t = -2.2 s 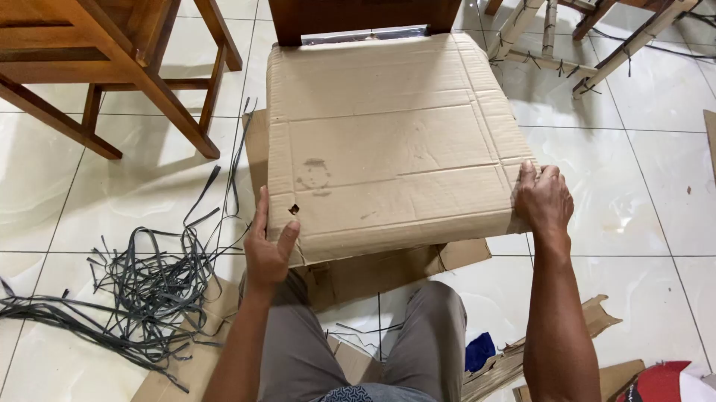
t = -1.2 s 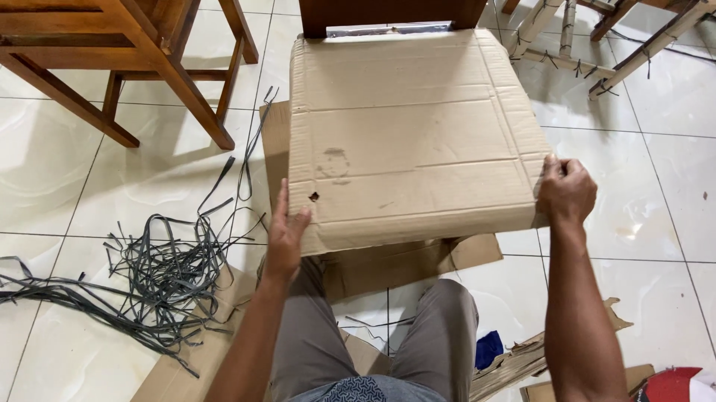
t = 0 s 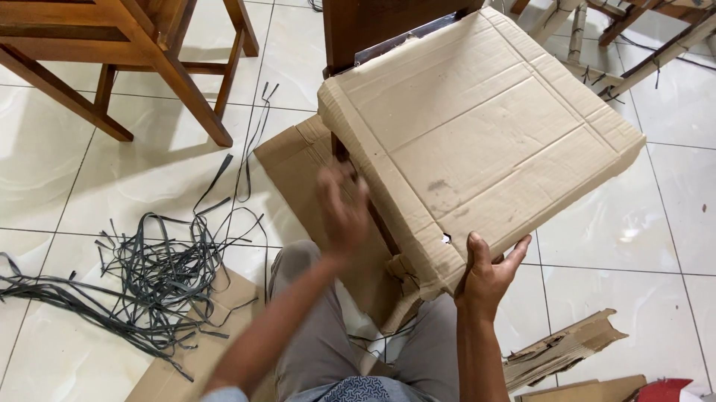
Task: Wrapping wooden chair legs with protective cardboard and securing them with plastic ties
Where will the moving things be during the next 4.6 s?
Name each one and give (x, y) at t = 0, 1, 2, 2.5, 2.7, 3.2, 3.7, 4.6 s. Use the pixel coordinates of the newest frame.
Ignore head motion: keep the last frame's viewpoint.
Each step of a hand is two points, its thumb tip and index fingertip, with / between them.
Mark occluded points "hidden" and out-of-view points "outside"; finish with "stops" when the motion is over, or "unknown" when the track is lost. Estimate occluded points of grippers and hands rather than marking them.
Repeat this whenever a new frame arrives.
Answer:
wooden chair with cardboard-covered seat: (470, 145) (474, 118) (467, 126) (467, 129) (468, 132) (479, 150) (467, 174) (467, 174)
blue cloth: (508, 367) (508, 367) (508, 367) (508, 367) (508, 367) (508, 367) (477, 393) outside
flat corrugated cardboard mat: (330, 218) (368, 226) (375, 251) stops
left hand: (368, 179)/(346, 165) (364, 93)/(334, 85) (350, 164)/(329, 166) (350, 167)/(334, 160) (350, 175)/(329, 166) (411, 298)/(413, 288) (455, 351)/(453, 341) (439, 379)/(443, 371)
right hand: (478, 235)/(532, 237) (525, 199)/(567, 188) (569, 193)/(589, 180) (577, 197)/(597, 185) (576, 198)/(601, 185) (650, 226)/(634, 208) (444, 386)/(455, 340) outside

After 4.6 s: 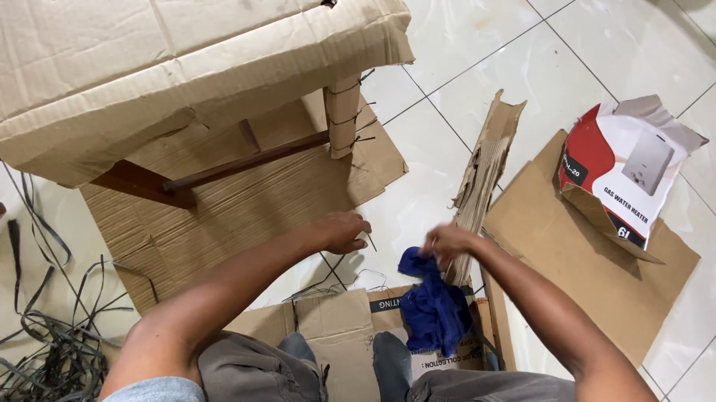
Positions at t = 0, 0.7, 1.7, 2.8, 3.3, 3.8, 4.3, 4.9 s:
wooden chair with cardboard-covered seat: (179, 28) (179, 28) (179, 28) (179, 28) (179, 28) (179, 28) (179, 28) outside
narrow folded cardboard strip: (472, 201) (469, 210) (448, 176) (294, 239) (204, 212) (200, 193) (236, 178) (183, 169)
left hand: (363, 243)/(366, 235) (359, 240)/(361, 230) (361, 219)/(367, 204) (282, 259)/(284, 242) (201, 222)/(208, 202) (237, 216)/(240, 209) (245, 202)/(247, 195) (191, 176)/(193, 167)
right hand: (424, 255)/(428, 255) (478, 230)/(484, 241) (458, 180)/(458, 169) (338, 198)/(336, 195) (269, 210)/(270, 185) (248, 219)/(259, 194) (251, 216)/(246, 207) (115, 49)/(85, 26)

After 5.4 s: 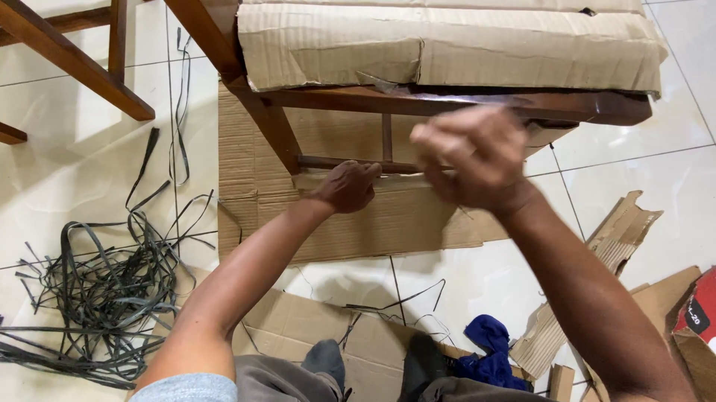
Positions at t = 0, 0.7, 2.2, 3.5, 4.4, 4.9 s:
left hand: (370, 187)/(373, 176) (367, 172)/(372, 164) (339, 179)/(338, 169) (349, 179)/(339, 166) (358, 181)/(340, 174) (349, 191)/(341, 176)
right hand: (424, 147)/(422, 133) (433, 181)/(432, 166) (434, 185)/(433, 170) (430, 185)/(435, 174) (427, 193)/(435, 180) (422, 201)/(436, 188)

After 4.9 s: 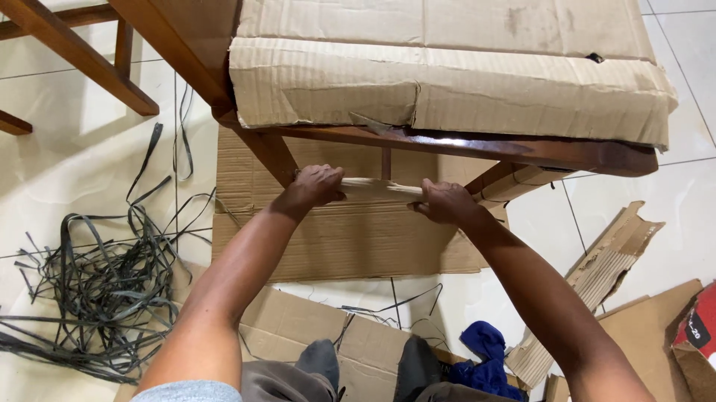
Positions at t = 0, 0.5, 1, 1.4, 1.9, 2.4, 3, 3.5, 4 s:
narrow folded cardboard strip: (380, 190) (358, 192) (359, 218) (346, 209) stops
left hand: (342, 196)/(335, 182) (303, 220)/(318, 194) (226, 283)/(229, 268) (221, 298)/(220, 283) (197, 326)/(194, 308) (188, 303)/(189, 289) (180, 273)/(180, 273) (179, 272)/(180, 266) (189, 268)/(191, 264)
right hand: (414, 209)/(428, 196) (365, 208)/(373, 168) (319, 233)/(305, 221) (287, 263)/(279, 256) (287, 284)/(276, 274) (278, 290)/(264, 283) (287, 293)/(278, 282) (309, 285)/(305, 278) (310, 286)/(307, 281)

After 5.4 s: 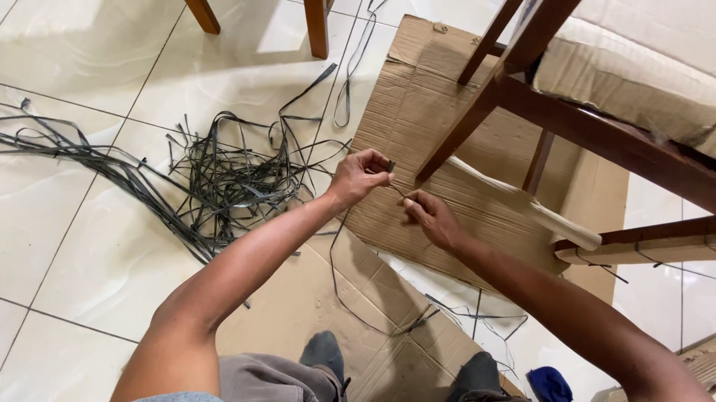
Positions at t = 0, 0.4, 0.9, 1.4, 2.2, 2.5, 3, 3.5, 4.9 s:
narrow folded cardboard strip: (524, 201) (524, 201) (524, 201) (526, 200) (508, 203) (505, 201) (495, 202) (532, 196) (515, 193)
black plastic tie: (399, 193) (421, 199) (463, 218) (532, 248) (529, 232) (527, 231) (527, 229) (552, 227) (553, 215)
left hand: (393, 178)/(389, 164) (395, 184)/(398, 176) (450, 204)/(452, 199) (525, 219)/(535, 215) (526, 225)/(528, 220) (533, 218)/(529, 212) (537, 212)/(530, 210) (577, 206)/(578, 204) (549, 225)/(549, 225)
right hand: (403, 202)/(398, 205) (433, 208)/(433, 211) (470, 223)/(469, 220) (533, 251)/(529, 256) (540, 232)/(541, 231) (538, 229)/(536, 227) (540, 229)/(536, 227) (549, 236)/(541, 234) (558, 201)/(557, 203)

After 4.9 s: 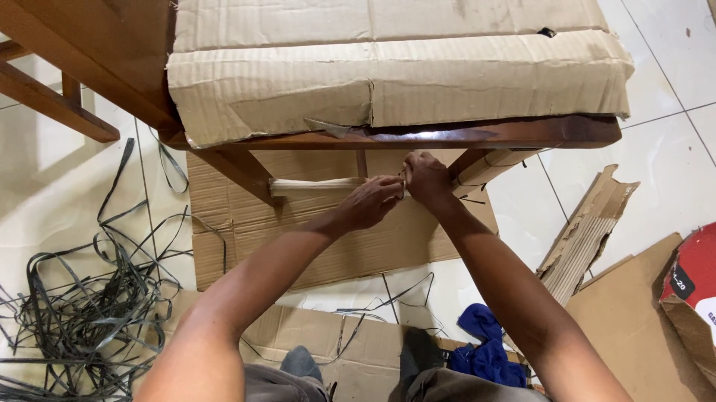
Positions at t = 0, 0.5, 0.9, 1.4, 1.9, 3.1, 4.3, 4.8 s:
left hand: (398, 201)/(398, 201) (399, 193)/(404, 191) (400, 187)/(404, 184) (400, 176)/(405, 174) (406, 171)/(406, 166) (407, 200)/(409, 186) (399, 193)/(397, 194) (400, 193)/(399, 193)
right hand: (407, 164)/(408, 165) (406, 206)/(405, 201) (397, 200)/(387, 205) (399, 205)/(393, 201) (405, 216)/(403, 212) (409, 206)/(407, 203) (406, 193)/(414, 194) (402, 199)/(402, 194)

